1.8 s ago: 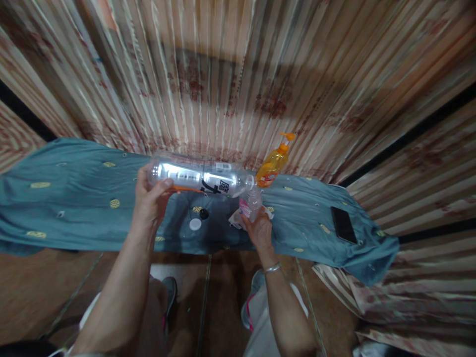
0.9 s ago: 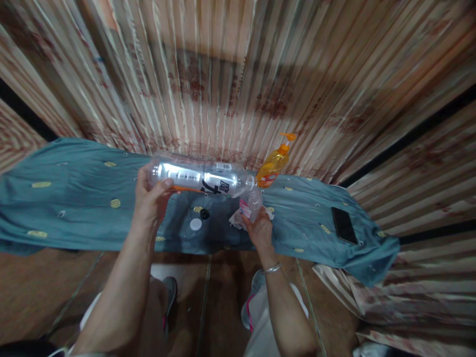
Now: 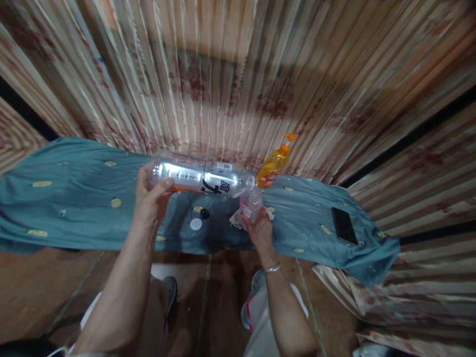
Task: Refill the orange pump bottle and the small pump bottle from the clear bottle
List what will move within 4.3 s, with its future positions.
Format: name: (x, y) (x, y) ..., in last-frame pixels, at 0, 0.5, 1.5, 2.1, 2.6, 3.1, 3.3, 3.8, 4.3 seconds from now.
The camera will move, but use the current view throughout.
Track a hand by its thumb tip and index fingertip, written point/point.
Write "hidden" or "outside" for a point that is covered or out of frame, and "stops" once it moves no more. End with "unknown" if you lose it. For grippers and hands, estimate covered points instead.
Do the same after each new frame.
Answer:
left hand: (175, 179)/(159, 165) (175, 179)/(158, 165) (175, 180)/(158, 167) (176, 182)/(159, 170) (175, 182)/(160, 171) (176, 181)/(163, 173) (176, 181)/(164, 174) (175, 181)/(160, 174) (174, 182)/(162, 171)

